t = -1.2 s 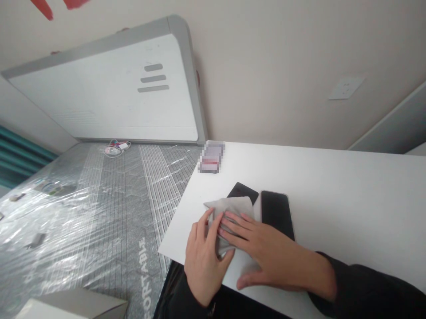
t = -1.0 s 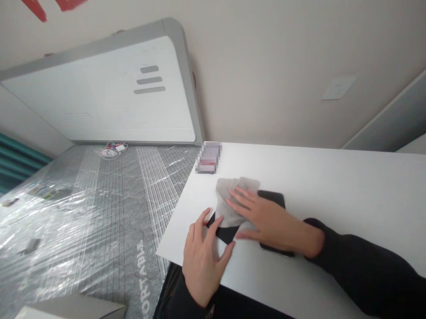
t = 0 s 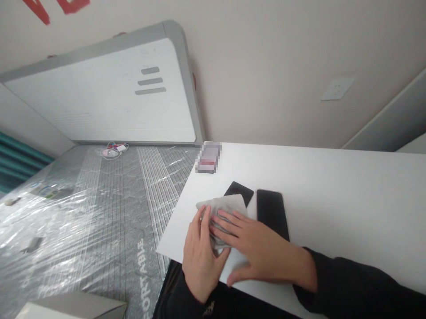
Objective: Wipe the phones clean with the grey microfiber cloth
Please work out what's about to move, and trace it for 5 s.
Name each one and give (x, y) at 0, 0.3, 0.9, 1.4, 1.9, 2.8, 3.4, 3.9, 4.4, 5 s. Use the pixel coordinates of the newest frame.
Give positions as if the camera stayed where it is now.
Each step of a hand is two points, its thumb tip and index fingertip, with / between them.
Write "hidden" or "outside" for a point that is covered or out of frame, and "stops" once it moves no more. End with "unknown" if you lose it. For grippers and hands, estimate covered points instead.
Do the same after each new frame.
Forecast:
grey microfiber cloth: (224, 215) (224, 214) (225, 214) (226, 219) (230, 209) (221, 226) (221, 207) (220, 231) (224, 234) (236, 218)
black-screened phone with white back: (234, 198) (235, 197) (236, 192) (236, 198) (235, 186) (235, 199) (225, 233) (238, 200) (216, 241) (226, 233)
left hand: (223, 236)/(210, 207) (223, 236)/(209, 207) (225, 235)/(210, 207) (225, 237)/(210, 207) (224, 238)/(210, 207) (220, 237)/(211, 206) (222, 234)/(209, 207) (216, 241)/(211, 216) (214, 245)/(214, 220) (221, 241)/(226, 240)
right hand: (226, 267)/(213, 215) (223, 266)/(213, 212) (226, 269)/(218, 210) (231, 274)/(216, 217) (232, 270)/(218, 218) (219, 226)/(212, 201) (221, 210)/(220, 188) (209, 227)/(213, 215) (229, 240)/(235, 228) (231, 206)/(240, 211)

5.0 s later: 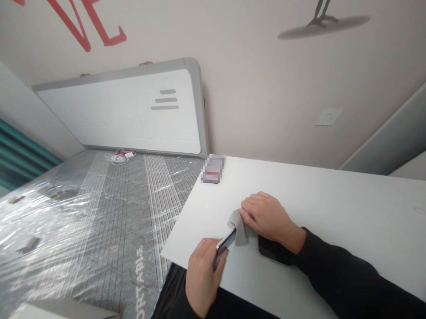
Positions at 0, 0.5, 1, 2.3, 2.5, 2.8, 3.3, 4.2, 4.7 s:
grey microfiber cloth: (238, 226) (239, 221) (236, 235) (296, 231) (295, 235) (294, 241) (292, 252) (277, 268) (343, 263)
black-screened phone with white back: (228, 239) (227, 244) (219, 236) (290, 237) (303, 241) (288, 238) (272, 260) (272, 222) (308, 248)
left hand: (223, 247)/(228, 247) (225, 247)/(229, 248) (213, 245)/(218, 257) (284, 193)/(287, 186) (302, 218)/(295, 186) (283, 209)/(281, 187) (272, 214)/(286, 207) (290, 227)/(278, 196) (340, 284)/(290, 204)
right hand: (234, 214)/(242, 219) (238, 206)/(245, 217) (236, 226)/(241, 219) (299, 198)/(257, 193) unknown

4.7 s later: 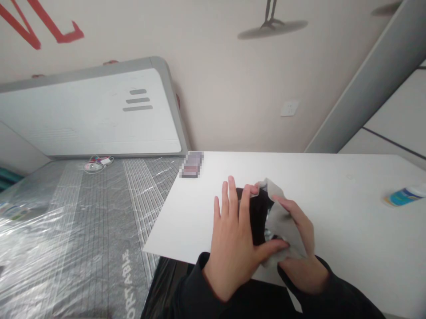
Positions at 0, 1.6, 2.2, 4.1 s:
grey microfiber cloth: (281, 222) (233, 223) (239, 204) (230, 231)
black-screened phone with white back: (260, 217) (246, 266) (239, 249) (227, 205)
left hand: (282, 239)/(248, 185) (216, 201)/(233, 194) (209, 198)/(241, 192) (210, 196)/(237, 188)
right hand: (275, 203)/(276, 198) (259, 265)/(232, 186) (239, 230)/(240, 228) (222, 271)/(214, 221)

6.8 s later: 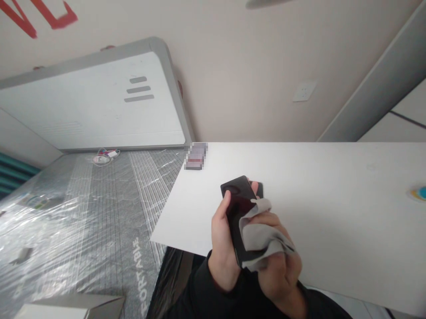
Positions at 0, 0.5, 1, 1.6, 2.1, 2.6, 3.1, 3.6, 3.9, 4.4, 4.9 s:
grey microfiber cloth: (263, 236) (235, 216) (242, 217) (299, 183) (318, 184) stops
black-screened phone with white back: (241, 217) (241, 205) (240, 194) (218, 199) (225, 197) (227, 198) (230, 200) (235, 201) stops
lilac phone: (259, 191) (259, 191) (259, 191) (259, 191) (259, 191) (259, 191) (259, 191) (301, 215) (342, 204) (301, 172) (275, 155)
right hand: (271, 242)/(250, 231) (230, 239)/(228, 198) (229, 262)/(218, 226) (291, 181)/(280, 175) (263, 181)/(256, 184) (266, 182)/(259, 187) (264, 183)/(259, 187) (272, 186)/(264, 190) (285, 188)/(279, 197) (278, 180)/(261, 180) (278, 196)/(262, 184)

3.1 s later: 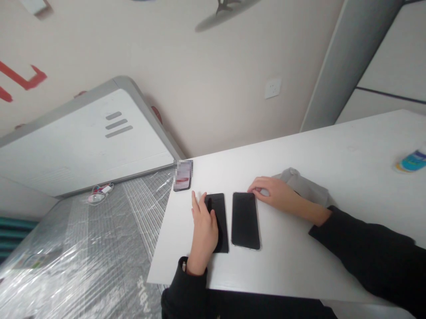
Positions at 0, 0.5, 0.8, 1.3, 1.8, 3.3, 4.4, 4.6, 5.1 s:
lilac phone: (246, 221) (268, 230) (277, 218) (246, 203) (241, 206) (241, 208) (242, 196) (242, 196) (242, 201)
left hand: (210, 210)/(207, 194) (273, 252)/(261, 216) (254, 236)/(270, 200) (224, 197)/(243, 184) (222, 202)/(240, 190) (224, 204)/(241, 193) (221, 198)/(238, 181) (223, 200)/(239, 181) (246, 226)/(244, 183)
right hand: (254, 191)/(249, 196) (259, 194)/(254, 198) (270, 196)/(268, 205) (260, 189)/(246, 191) (263, 207)/(247, 196) (263, 210)/(248, 201) (259, 211)/(245, 195) (257, 213)/(246, 196) (259, 216)/(250, 203)

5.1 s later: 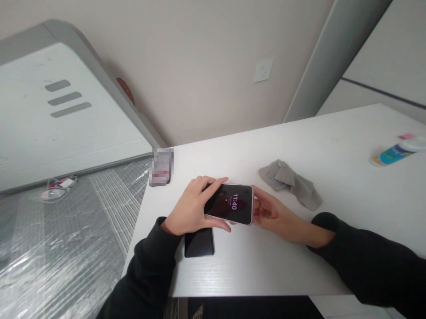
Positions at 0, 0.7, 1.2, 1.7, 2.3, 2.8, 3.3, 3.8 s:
grey microfiber cloth: (290, 182) (290, 182) (289, 181) (287, 180) (262, 192) (244, 196) (246, 192) (270, 175)
lilac phone: (229, 203) (161, 177) (183, 180) (197, 178) (211, 209) (209, 198) stops
clear phone case: (232, 205) (214, 195) (216, 243) stops
left hand: (232, 227)/(230, 180) (168, 178)/(185, 165) (160, 170)/(197, 166) (179, 164)/(213, 168) (196, 181)/(238, 198) (187, 177)/(230, 182) (198, 180)/(234, 190) (193, 179)/(225, 180)
right hand: (247, 218)/(237, 202) (247, 175)/(238, 176) (246, 168)/(245, 167) (283, 165)/(296, 170) (254, 166)/(251, 174) (248, 173)/(239, 186) (253, 172)/(247, 183) (301, 173)/(264, 170)

